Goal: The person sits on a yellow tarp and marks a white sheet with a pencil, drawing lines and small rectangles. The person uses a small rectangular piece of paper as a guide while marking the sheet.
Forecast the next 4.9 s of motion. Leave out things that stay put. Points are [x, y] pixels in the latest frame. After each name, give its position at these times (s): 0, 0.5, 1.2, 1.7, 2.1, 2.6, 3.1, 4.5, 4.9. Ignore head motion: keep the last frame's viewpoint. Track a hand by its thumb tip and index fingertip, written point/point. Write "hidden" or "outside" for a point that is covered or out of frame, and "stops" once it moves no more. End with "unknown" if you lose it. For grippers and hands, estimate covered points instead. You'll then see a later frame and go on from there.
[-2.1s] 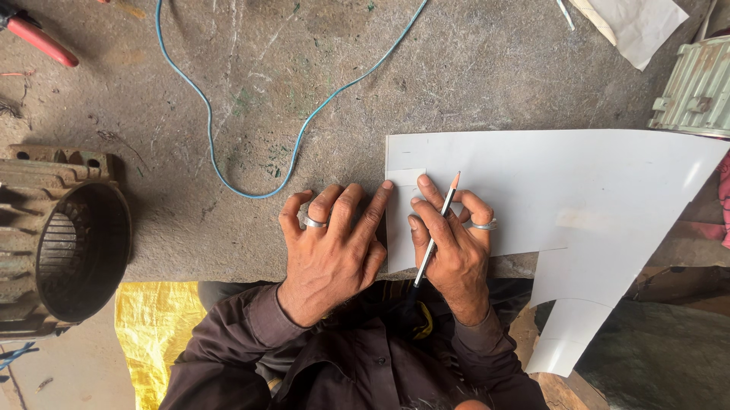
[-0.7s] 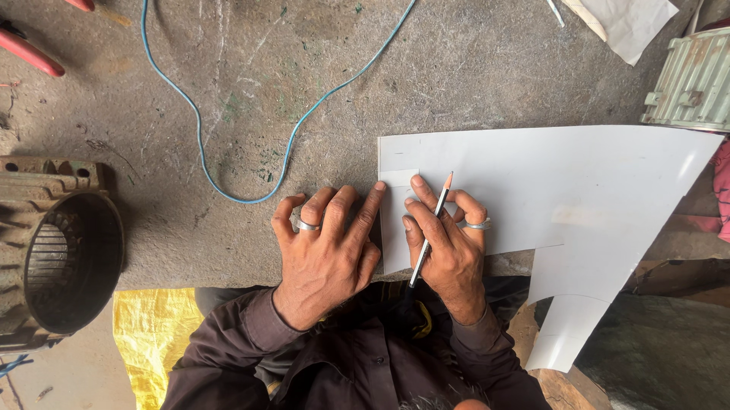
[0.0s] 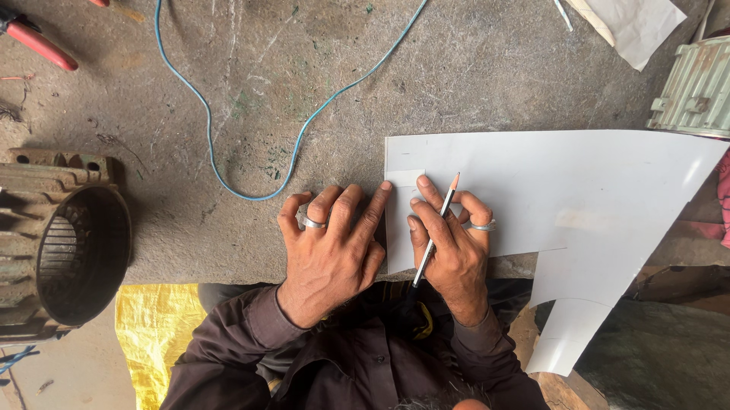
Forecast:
black and white striped pencil: [437, 230] [435, 229] [431, 217] [428, 214] [428, 216] [428, 216] [427, 215] [431, 233] [433, 235]
small rectangular white paper guide: [405, 179] [404, 178] [409, 171] [400, 163] [398, 164] [398, 161] [397, 160] [401, 183] [403, 185]
left hand: [379, 242]/[384, 185] [377, 241]/[384, 184] [400, 172]/[387, 138] [398, 156]/[396, 59] [393, 151]/[398, 59] [388, 150]/[404, 58] [371, 151]/[404, 66] [397, 239]/[384, 184] [399, 238]/[386, 183]

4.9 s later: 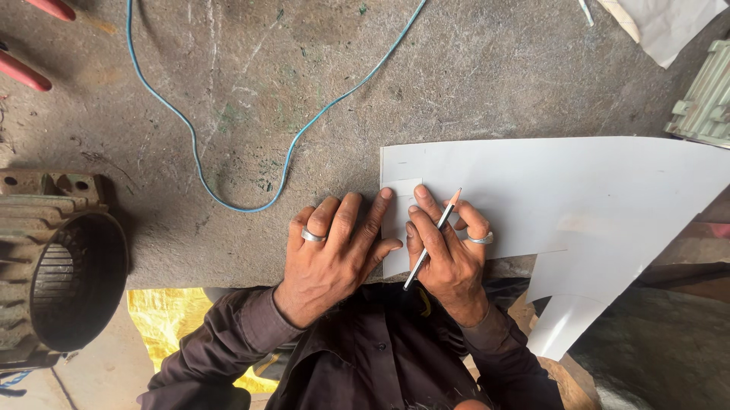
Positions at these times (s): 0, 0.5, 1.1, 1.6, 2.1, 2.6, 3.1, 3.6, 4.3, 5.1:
black and white striped pencil: [432, 238] [432, 238] [432, 236] [432, 236] [433, 236] [431, 234] [427, 222] [451, 246] [438, 246] [434, 245]
left hand: [397, 243]/[385, 191] [397, 240]/[384, 189] [396, 238]/[383, 190] [395, 236]/[383, 189] [394, 235]/[382, 188] [389, 225]/[385, 187] [401, 177]/[370, 165] [389, 108]/[382, 76] [396, 126]/[402, 79] [392, 128]/[405, 78]
right hand: [408, 221]/[415, 206] [408, 221]/[416, 207] [408, 220]/[415, 205] [410, 220]/[415, 205] [409, 220]/[415, 204] [410, 219]/[415, 203] [410, 213]/[413, 198] [426, 217]/[433, 191] [409, 214]/[418, 210] [407, 210]/[416, 209]

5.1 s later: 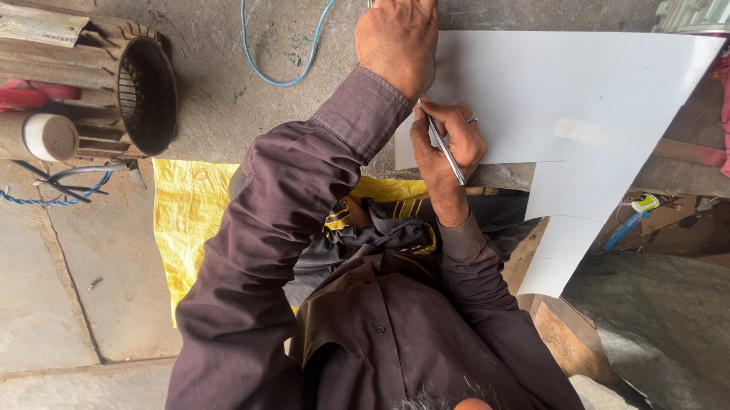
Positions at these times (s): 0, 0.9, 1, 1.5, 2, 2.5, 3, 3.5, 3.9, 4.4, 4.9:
black and white striped pencil: [440, 142] [437, 141] [439, 140] [476, 136] [422, 130] [488, 161] [495, 156] [493, 162] [490, 162] [453, 137] [451, 139]
left hand: [405, 48]/outside [406, 47]/outside [407, 46]/outside [411, 50]/[416, 7] [410, 47]/[413, 15] [408, 46]/[414, 10] [405, 49]/outside [407, 54]/outside [408, 49]/outside [414, 41]/outside [417, 47]/outside
right hand: [416, 110]/[425, 104] [415, 111]/[423, 104] [418, 111]/[426, 104] [454, 116]/[456, 103] [394, 128]/[418, 103] [478, 144]/[473, 121] [493, 150]/[489, 146] [483, 157]/[483, 145] [467, 148]/[470, 141] [427, 111]/[432, 103] [424, 109]/[431, 102]

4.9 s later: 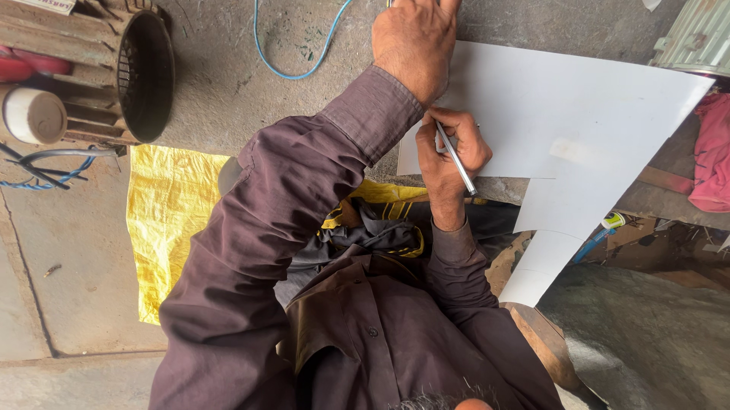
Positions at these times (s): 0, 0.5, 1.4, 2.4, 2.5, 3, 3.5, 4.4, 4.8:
black and white striped pencil: [451, 149] [452, 150] [455, 149] [427, 155] [426, 154] [424, 159] [428, 163] [427, 163] [427, 170]
left hand: [420, 53]/outside [420, 54]/outside [421, 63]/[436, 10] [398, 108]/[368, 46] [396, 104]/[366, 43] [392, 147]/[406, 104] [394, 149]/[404, 103] [389, 139]/[395, 99] [401, 121]/[396, 92]
right hand: [425, 117]/[434, 111] [431, 116]/[437, 113] [440, 121]/[446, 116] [413, 139]/[419, 121] [412, 138]/[419, 120] [412, 142]/[418, 124] [416, 142]/[421, 128] [418, 141]/[421, 131] [418, 145]/[417, 137]

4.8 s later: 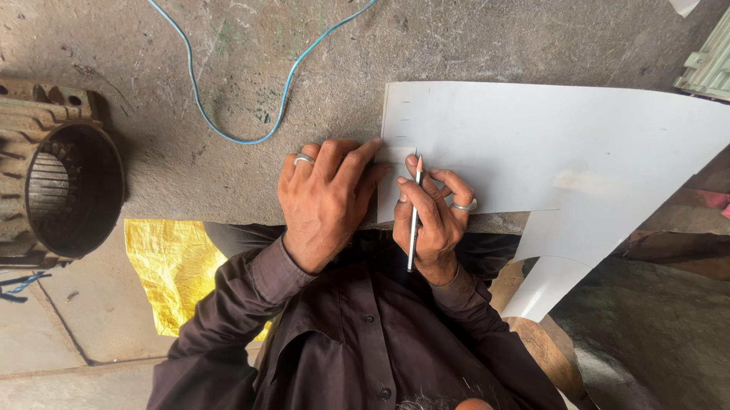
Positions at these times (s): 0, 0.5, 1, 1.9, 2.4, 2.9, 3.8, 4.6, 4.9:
left hand: [381, 170]/[372, 143] [376, 178]/[381, 156] [381, 189]/[385, 157] [381, 180]/[381, 147] [375, 174]/[376, 151] [372, 179]/[387, 149] [385, 175]/[386, 141] stops

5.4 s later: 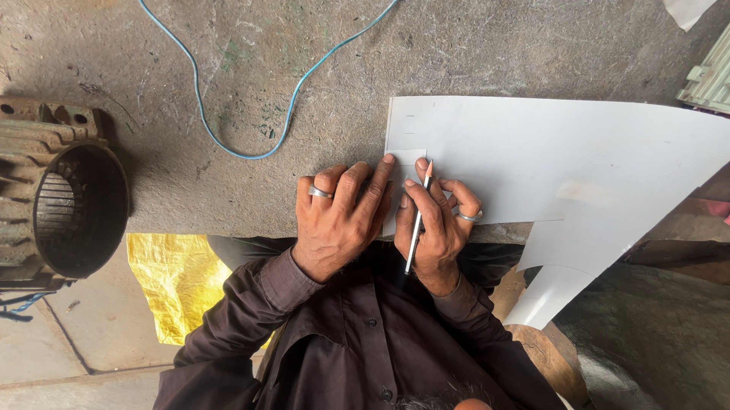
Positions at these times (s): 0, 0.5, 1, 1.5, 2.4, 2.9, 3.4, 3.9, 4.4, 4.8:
black and white striped pencil: [419, 218] [419, 217] [419, 218] [417, 218] [419, 219] [418, 217] [415, 213] [412, 203] [411, 203] [417, 204]
small rectangular white paper guide: [406, 157] [406, 158] [406, 159] [405, 160] [406, 159] [406, 158] [406, 159] [403, 150] [397, 156] [399, 133]
left hand: [388, 185]/[388, 154] [387, 186]/[389, 155] [386, 186]/[388, 156] [385, 185]/[387, 155] [388, 185]/[388, 156] [385, 184]/[388, 155] [391, 174]/[385, 156] [396, 128]/[364, 98] [408, 101]/[404, 108] [400, 103]/[407, 117]

